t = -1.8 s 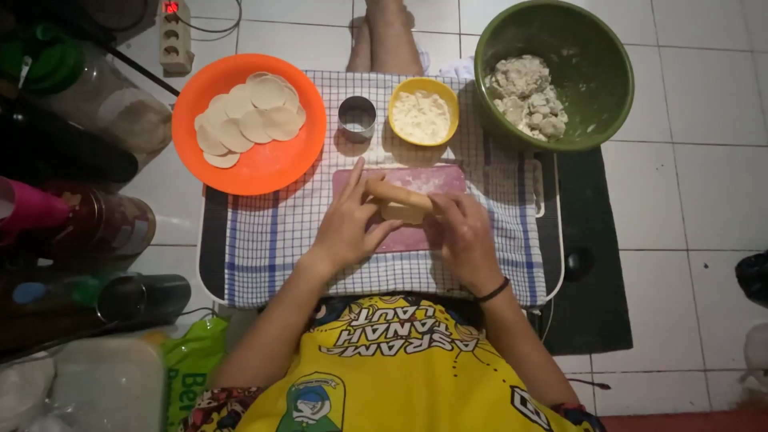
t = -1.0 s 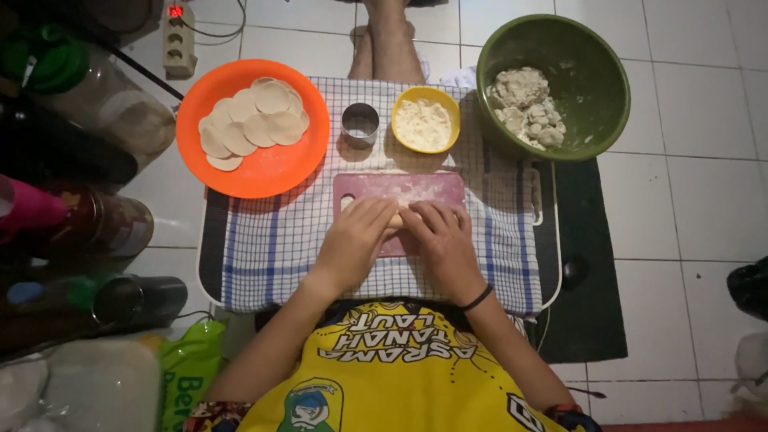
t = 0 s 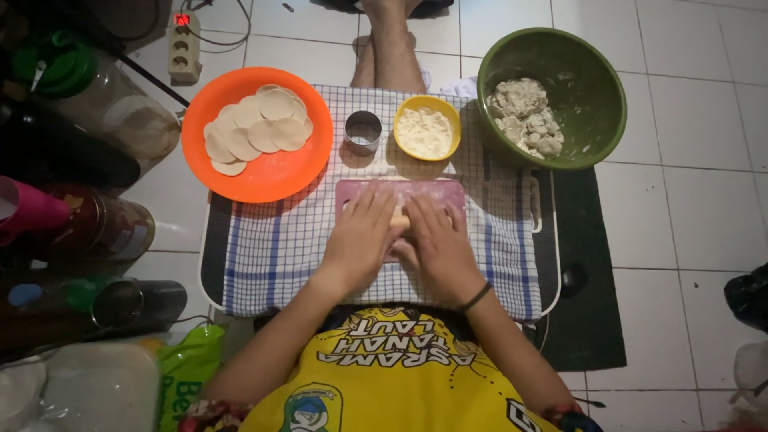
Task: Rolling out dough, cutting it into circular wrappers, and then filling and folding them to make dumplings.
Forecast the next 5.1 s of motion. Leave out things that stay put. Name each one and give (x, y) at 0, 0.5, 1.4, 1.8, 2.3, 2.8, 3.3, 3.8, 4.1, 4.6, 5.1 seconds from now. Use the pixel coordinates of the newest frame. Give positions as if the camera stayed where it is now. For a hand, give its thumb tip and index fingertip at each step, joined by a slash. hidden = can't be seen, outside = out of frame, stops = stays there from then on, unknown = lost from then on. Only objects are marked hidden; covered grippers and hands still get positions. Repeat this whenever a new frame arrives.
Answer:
wooden rolling pin: (400, 223) (399, 223) (398, 220) (394, 244) (394, 237) (398, 225) (399, 241) (397, 223) (401, 222) (401, 234) (405, 240)
left hand: (403, 229)/(398, 194) (407, 236)/(398, 196) (399, 215)/(384, 178) (395, 266)/(384, 218) (397, 247)/(381, 203) (398, 217)/(384, 180) (387, 248)/(388, 232) (395, 240)/(380, 200) (403, 243)/(391, 200) (406, 250)/(400, 207) (401, 265)/(391, 224)
right hand: (390, 247)/(404, 201) (391, 253)/(406, 203) (391, 233)/(408, 184) (388, 278)/(410, 224) (381, 264)/(410, 212) (390, 232)/(409, 187) (410, 264)/(410, 246) (390, 259)/(416, 216) (414, 244)/(416, 216) (420, 251)/(418, 233) (403, 271)/(425, 231)

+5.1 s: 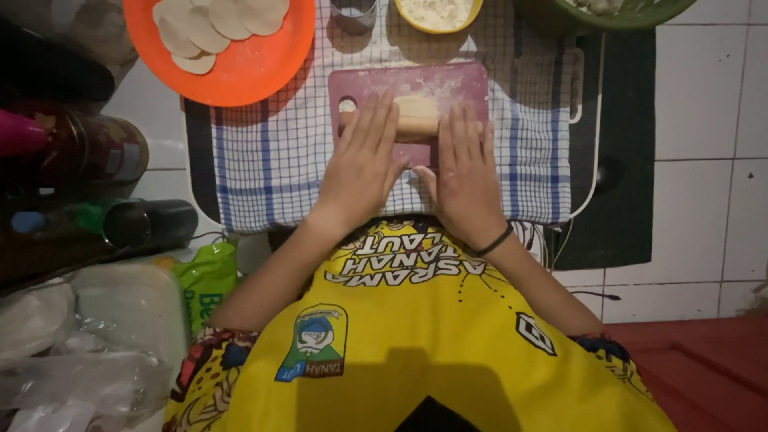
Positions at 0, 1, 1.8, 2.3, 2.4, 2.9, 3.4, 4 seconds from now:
wooden rolling pin: (415, 126) (414, 108) (414, 132) (413, 106) (413, 125) (413, 92) (413, 111) (414, 132)
left hand: (411, 155)/(399, 106) (410, 127)/(385, 71) (407, 174)/(385, 116) (409, 117)/(381, 56) (406, 158)/(387, 101) (402, 91)/(378, 43) (405, 124)/(381, 74) (407, 170)/(386, 113)
right hand: (413, 163)/(440, 115) (406, 143)/(445, 78) (416, 179)/(447, 120) (408, 132)/(446, 67) (413, 167)/(445, 105) (416, 101)/(452, 50) (410, 142)/(447, 81) (415, 182)/(447, 120)

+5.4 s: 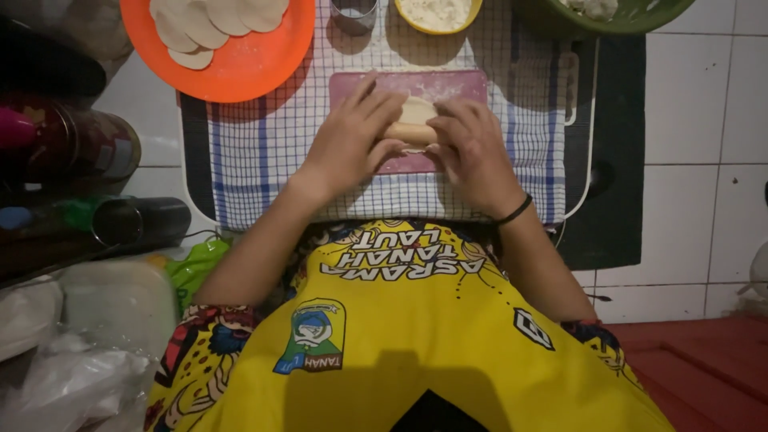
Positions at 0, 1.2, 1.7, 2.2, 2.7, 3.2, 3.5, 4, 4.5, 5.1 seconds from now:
wooden rolling pin: (410, 133) (404, 106) (404, 125) (409, 103) (414, 90) (413, 100) (414, 93) (412, 84) (413, 95) (414, 99)
left hand: (408, 142)/(404, 100) (402, 118)/(406, 70) (394, 135)/(408, 83) (392, 117)/(388, 94) (399, 100)/(385, 54) (394, 119)/(385, 69) (398, 116)/(383, 62) (394, 95)/(381, 40) (397, 109)/(382, 57) (398, 121)/(381, 72)
right hand: (430, 150)/(429, 125) (423, 140)/(414, 94) (427, 129)/(421, 112) (431, 119)/(432, 97) (419, 113)/(450, 57) (419, 131)/(449, 76) (418, 123)/(448, 62) (422, 102)/(451, 50) (417, 120)/(449, 64) (420, 136)/(453, 76)

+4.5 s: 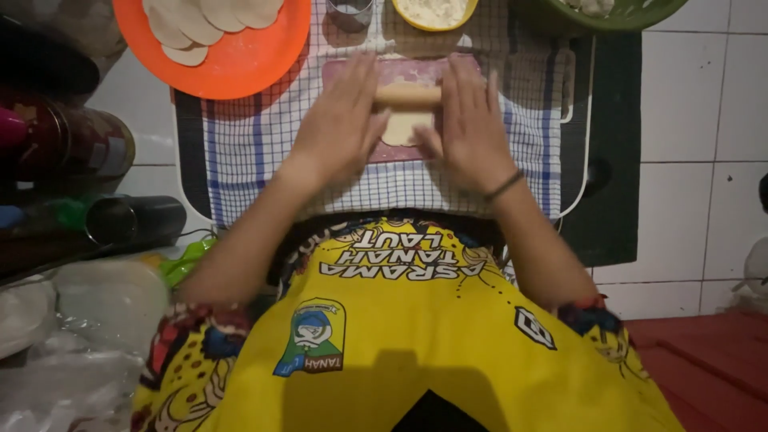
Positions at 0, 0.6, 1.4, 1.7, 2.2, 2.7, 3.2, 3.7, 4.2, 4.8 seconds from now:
wooden rolling pin: (408, 96) (408, 100) (403, 84) (404, 120) (406, 103) (409, 94) (406, 126) (406, 129) (412, 96) (413, 95)
left hand: (391, 111)/(376, 58) (393, 123)/(375, 72) (396, 96)/(371, 42) (398, 169)/(376, 111) (401, 115)/(372, 55) (405, 102)/(378, 45) (403, 165)/(377, 108) (405, 171)/(375, 109) (415, 108)/(378, 42) (413, 102)/(384, 42)
right hand: (412, 121)/(443, 64) (415, 137)/(448, 76) (405, 114)/(441, 52) (407, 187)/(436, 116) (402, 138)/(441, 68) (409, 123)/(443, 56) (404, 183)/(437, 115) (402, 186)/(441, 116) (413, 110)/(450, 51) (413, 108)/(452, 55)

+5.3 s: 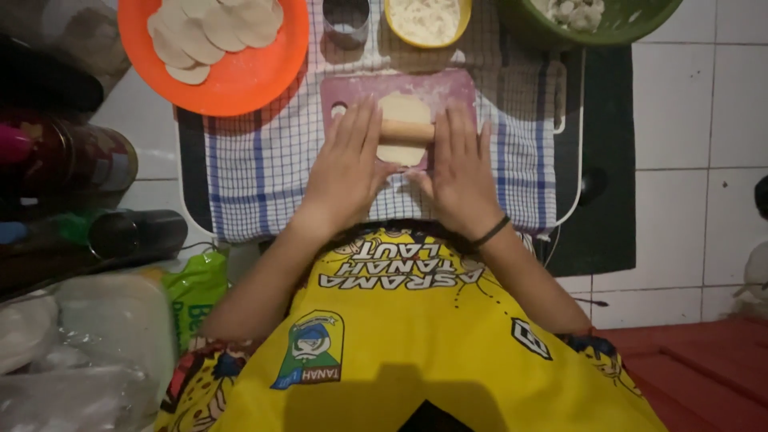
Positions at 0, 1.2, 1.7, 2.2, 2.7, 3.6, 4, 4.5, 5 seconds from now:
wooden rolling pin: (407, 131) (414, 169) (407, 182) (405, 181) (416, 180) (464, 131) (491, 104) stops
flattened piece of dough: (403, 126) (410, 131) (412, 144) (404, 89) (395, 100) (383, 109) (364, 101) (320, 92) (320, 88)
left hand: (402, 165)/(380, 107) (414, 108)/(404, 100) (417, 128)/(414, 115) (377, 80)/(379, 50) (383, 130)/(391, 102) (387, 134)/(374, 131) (363, 99)/(360, 99) (323, 82)/(318, 81) (321, 83)/(315, 81)
right hand: (405, 172)/(439, 112) (436, 179)/(422, 158) (426, 184)/(417, 173) (429, 183)/(418, 171) (453, 181)/(438, 175) (441, 28)/(433, 8) (434, 6)/outside (407, 80)/(392, 83) (397, 126)/(392, 100)

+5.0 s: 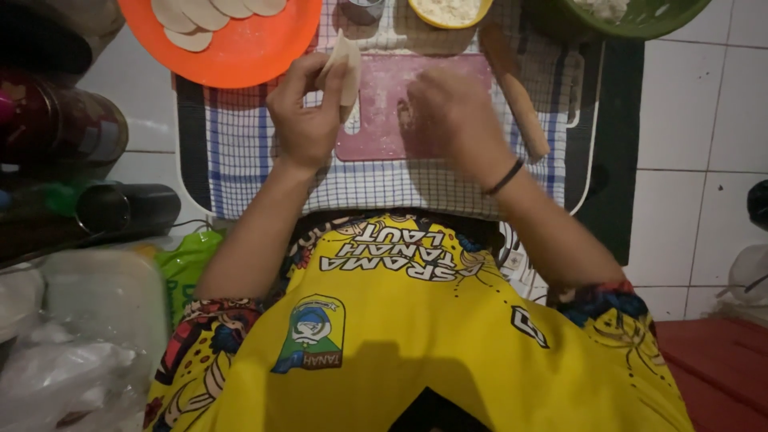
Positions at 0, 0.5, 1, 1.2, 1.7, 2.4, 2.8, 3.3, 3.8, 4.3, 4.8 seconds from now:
wooden rolling pin: (515, 94) (515, 94) (504, 77) (511, 88) (518, 79) (422, 121) (422, 79) (424, 85) (425, 64) (427, 109) (427, 107)
flattened piece of dough: (343, 72) (346, 74) (385, 48) (425, 53) (419, 107) stops
left hand: (342, 67)/(336, 64) (346, 72)/(339, 65) (390, 61)/(389, 53) (416, 69)/(415, 78) (425, 139)/(416, 139) (402, 149)/(397, 109) (416, 86)/(390, 28) (416, 86)/(396, 34) (419, 62)/(394, 11) (422, 146)/(400, 87) (421, 141)/(399, 85)
right hand: (414, 115)/(411, 89) (379, 152)/(399, 84) (475, 128)/(485, 101) (504, 127)/(515, 91) (533, 113)/(534, 86) (429, 160)/(456, 111) (425, 86)/(463, 34) (432, 94)/(467, 37) (436, 52)/(468, 26) (431, 132)/(468, 78) (439, 127)/(462, 77)

